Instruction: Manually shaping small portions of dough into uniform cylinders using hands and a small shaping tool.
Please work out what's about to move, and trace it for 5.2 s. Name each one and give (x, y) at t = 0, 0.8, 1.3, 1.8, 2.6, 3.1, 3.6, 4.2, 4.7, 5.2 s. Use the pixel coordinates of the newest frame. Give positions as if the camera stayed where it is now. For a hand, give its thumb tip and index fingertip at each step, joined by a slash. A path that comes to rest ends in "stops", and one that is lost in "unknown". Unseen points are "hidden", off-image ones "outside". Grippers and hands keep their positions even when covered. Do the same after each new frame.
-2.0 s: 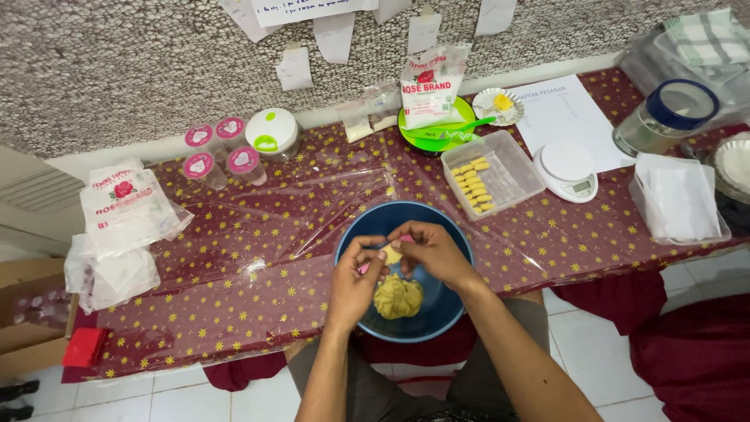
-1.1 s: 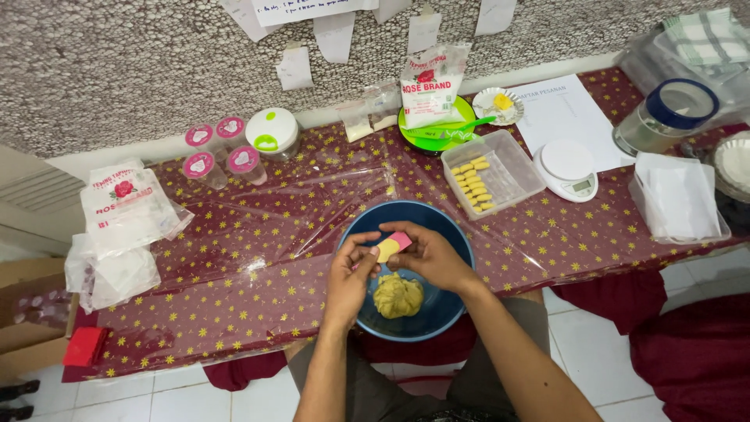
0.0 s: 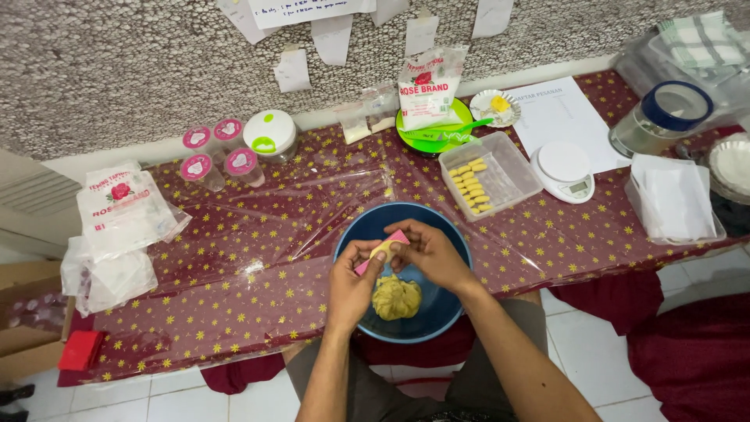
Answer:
right hand: (391, 246)/(386, 233) (395, 238)/(390, 234) (394, 248)/(393, 245) (399, 235)/(391, 238) (396, 233)/(396, 247) (400, 235)/(397, 241) (387, 251)/(384, 220) (380, 265)/(384, 217) (384, 258)/(384, 215) (392, 246)/(392, 242)

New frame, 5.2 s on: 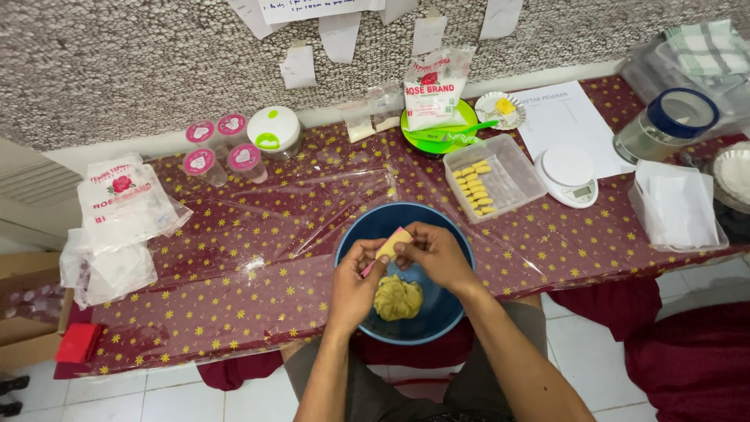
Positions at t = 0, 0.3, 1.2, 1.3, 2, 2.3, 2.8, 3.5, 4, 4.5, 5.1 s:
small piece of yellow dough: (394, 244) (393, 247) (394, 238) (395, 239) (392, 238) (394, 235) (398, 234) (406, 232) (406, 233) (409, 230) (402, 241)
right hand: (396, 246)/(396, 242) (404, 235)/(397, 242) (388, 256)/(394, 220) (388, 258)/(394, 223) (389, 257)/(396, 221) (381, 258)/(399, 215) (384, 253)/(403, 214) (390, 246)/(403, 219) (389, 245)/(403, 218) (394, 234)/(405, 217) (398, 230)/(407, 217)

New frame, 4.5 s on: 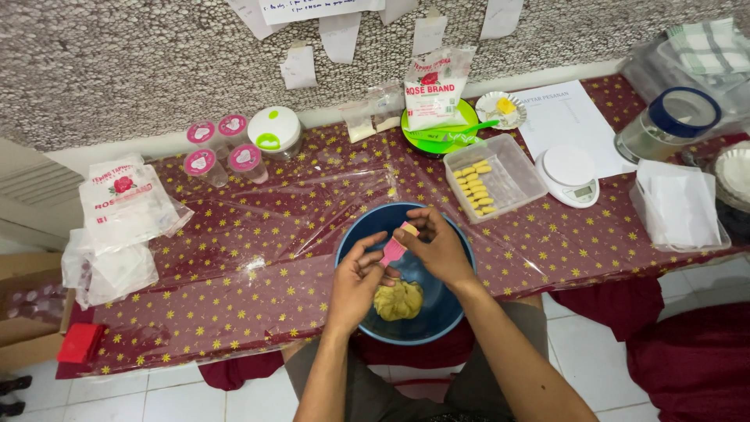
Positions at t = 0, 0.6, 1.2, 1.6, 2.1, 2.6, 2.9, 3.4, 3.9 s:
right hand: (394, 234)/(406, 217) (399, 230)/(407, 217) (400, 230)/(411, 217) stops

